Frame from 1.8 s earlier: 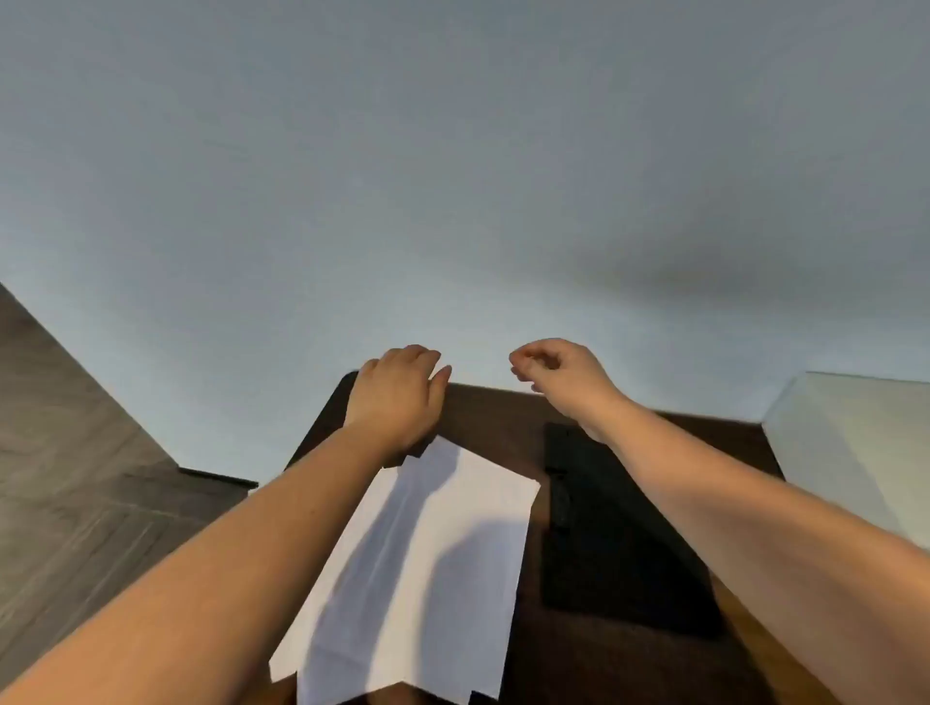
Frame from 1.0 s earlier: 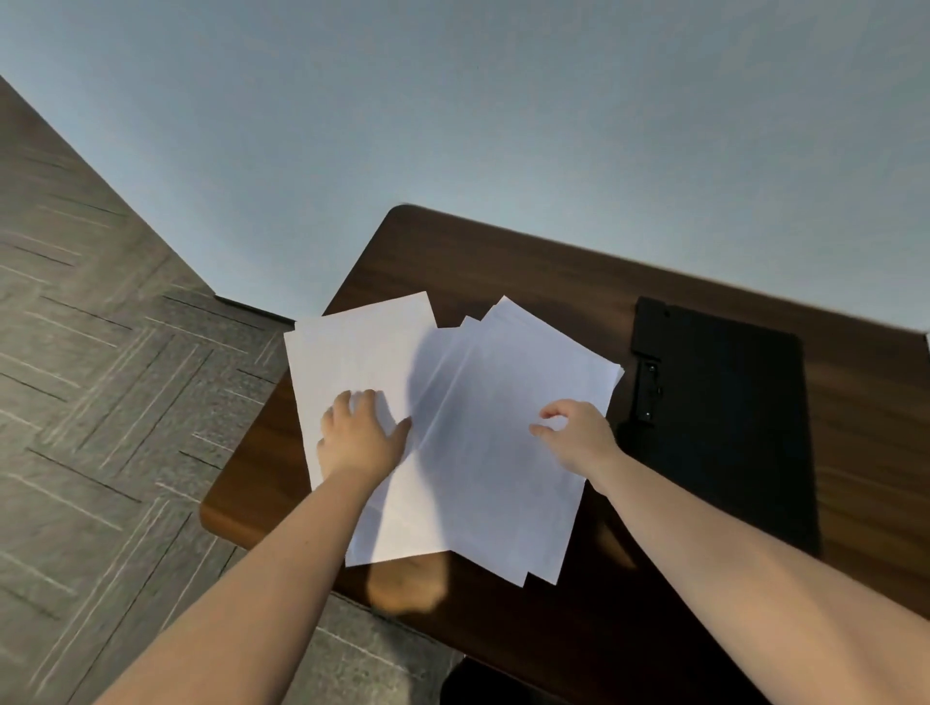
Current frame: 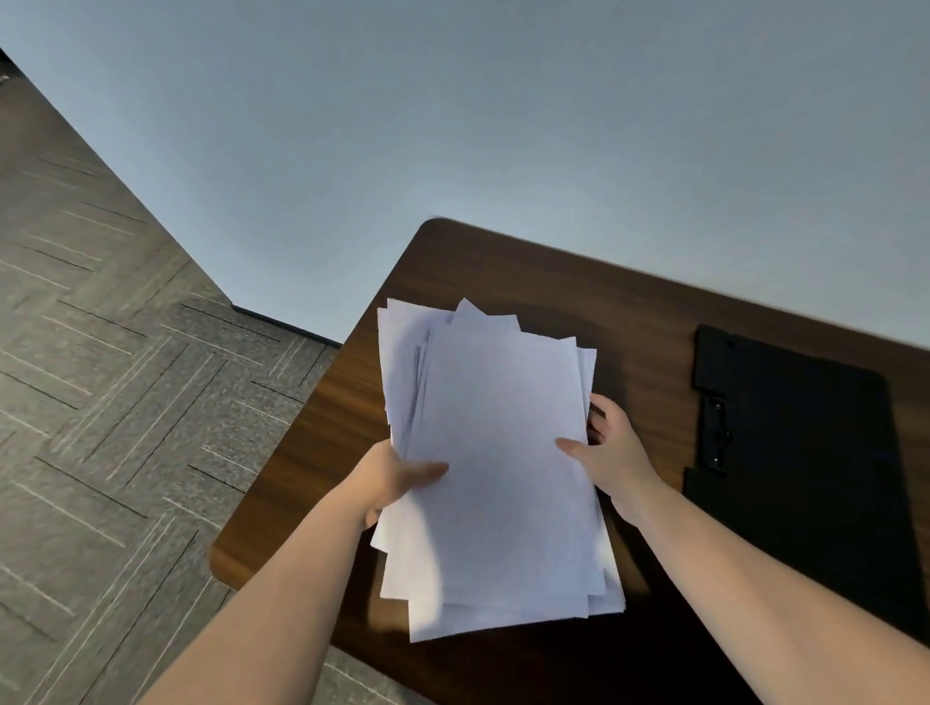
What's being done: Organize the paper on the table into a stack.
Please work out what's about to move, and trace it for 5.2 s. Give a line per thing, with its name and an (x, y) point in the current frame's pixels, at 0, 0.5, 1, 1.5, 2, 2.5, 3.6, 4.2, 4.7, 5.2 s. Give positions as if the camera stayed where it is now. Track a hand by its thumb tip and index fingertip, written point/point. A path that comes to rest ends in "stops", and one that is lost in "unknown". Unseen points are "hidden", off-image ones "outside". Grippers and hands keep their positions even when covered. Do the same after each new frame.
stack of white paper sheets: (494, 468) (502, 415) (513, 280) (515, 337) (505, 342) (519, 351) (523, 367) (518, 375) (676, 426) (828, 563)
left hand: (458, 463)/(438, 448) (459, 433)/(456, 414) (469, 330)/(433, 288) (443, 276)/(437, 285) (382, 192)/(409, 236) (352, 183)/(392, 202) (483, 341)/(455, 338) (477, 343)/(471, 336) (727, 296)/(703, 298) outside/(896, 462)
right hand: (555, 437)/(585, 395) (570, 408)/(566, 384) (589, 325)/(593, 264) (587, 333)/(589, 278) (594, 306)/(602, 258) (612, 290)/(607, 270) (614, 350)/(611, 317) (598, 349)/(595, 321) (874, 326)/(862, 314) outside

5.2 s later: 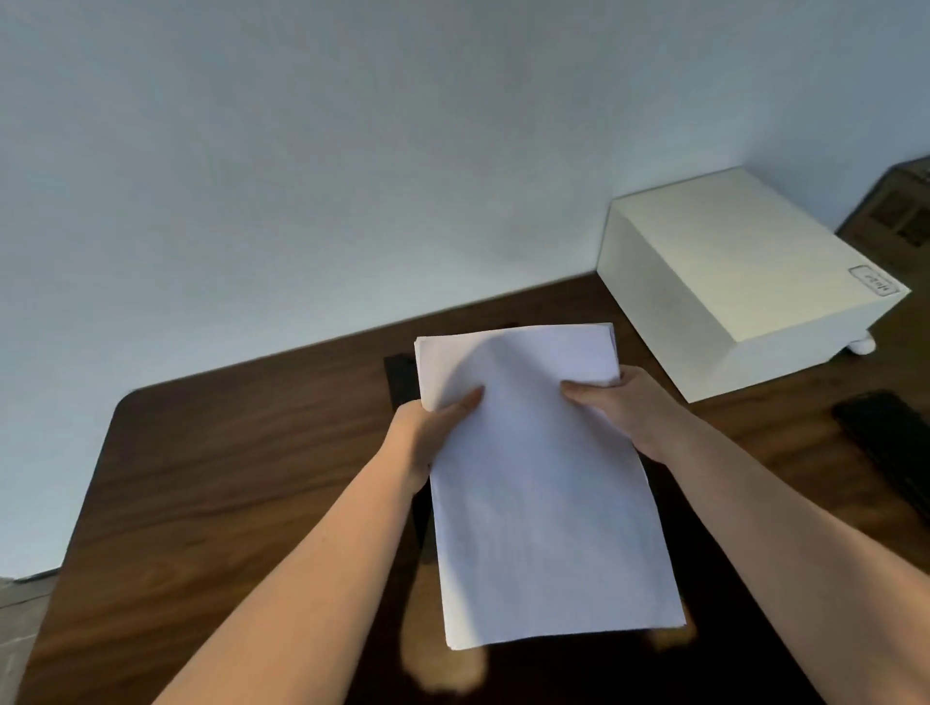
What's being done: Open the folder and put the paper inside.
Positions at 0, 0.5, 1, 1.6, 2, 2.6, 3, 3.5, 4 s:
stack of white paper sheets: (541, 480) (630, 501) (640, 496) (628, 470) (583, 478) (536, 482) (519, 478) (526, 478) (528, 462)
black clipboard folder: (407, 385) (407, 385) (480, 423) (459, 406) (400, 419) (384, 457) stops
left hand: (487, 389)/(477, 405) (495, 457)/(469, 421) (533, 521)/(501, 465) (471, 507)/(470, 480) (367, 492)/(365, 486) (273, 555)/(261, 582) (270, 521)/(240, 547) (309, 464)/(298, 471) (439, 426)/(400, 420)
right hand: (559, 388)/(560, 382) (632, 416)/(637, 413) (640, 412)/(645, 408) (649, 396)/(636, 386) (591, 407)/(587, 396) (534, 403)/(539, 400) (520, 400)/(523, 397) (529, 404)/(537, 402) (534, 389)/(542, 390)

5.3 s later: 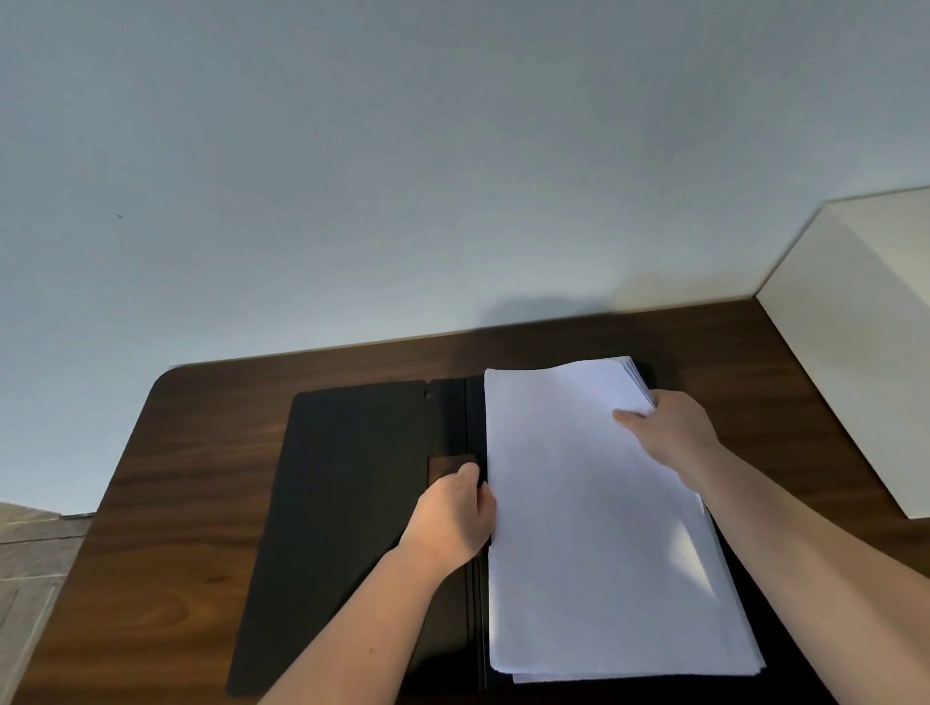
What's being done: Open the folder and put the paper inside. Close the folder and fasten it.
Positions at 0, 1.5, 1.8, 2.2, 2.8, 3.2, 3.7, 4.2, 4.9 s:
stack of white paper sheets: (599, 520) (592, 517) (591, 515) (589, 513) (602, 505) (602, 505) (602, 505) (602, 505) (481, 459)
black clipboard folder: (458, 523) (458, 528) (461, 531) (466, 525) (469, 529) (467, 510) (515, 489) (578, 495) (576, 498)
left hand: (482, 481)/(477, 503) (507, 483)/(503, 466) (514, 484)/(498, 443) (464, 468)/(442, 443) (353, 505)/(254, 536) (310, 412)/(297, 441) (561, 398)/(540, 419) (605, 414)/(565, 434) (502, 464)/(464, 479)
right hand: (615, 408)/(629, 416) (603, 423)/(615, 405) (613, 410)/(641, 393) (634, 416)/(651, 370) (636, 443)/(648, 402) (662, 442)/(667, 409) (666, 442)/(666, 405) (659, 406)/(649, 400) (647, 420)/(654, 390)

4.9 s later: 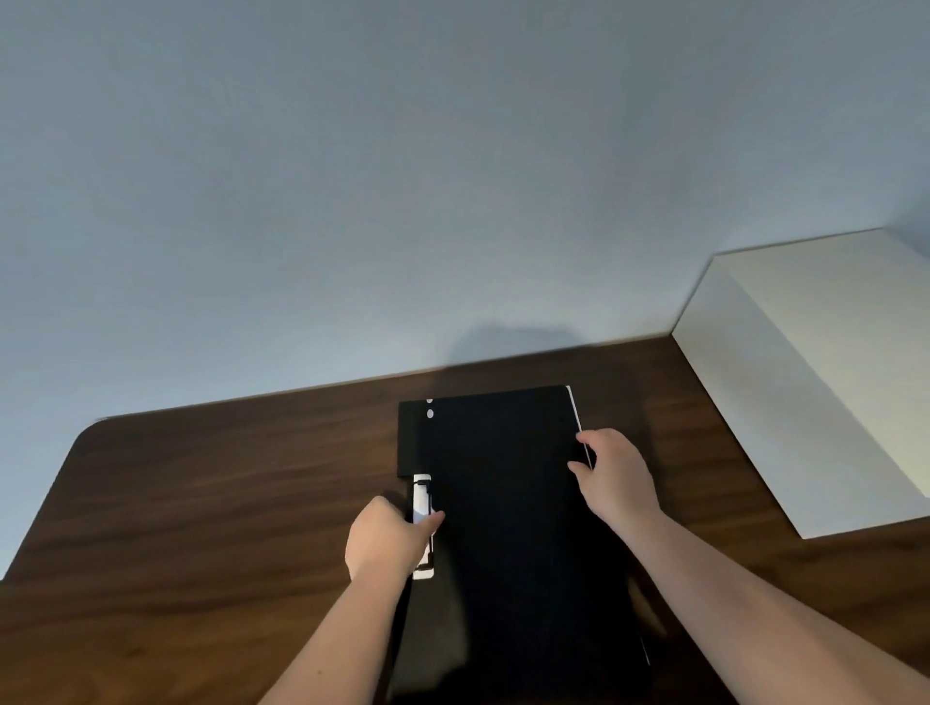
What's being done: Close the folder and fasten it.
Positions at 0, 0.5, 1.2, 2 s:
stack of white paper sheets: (421, 501) (486, 473) (548, 466) (569, 462)
black clipboard folder: (509, 538) (572, 492) (623, 468) (642, 466)
left hand: (437, 508)/(399, 525) (498, 468)/(474, 483) (548, 455)/(533, 451) (566, 447)/(552, 446)
right hand: (573, 457)/(580, 427) (618, 446)/(616, 423) (663, 428)/(670, 398) (685, 431)/(691, 402)

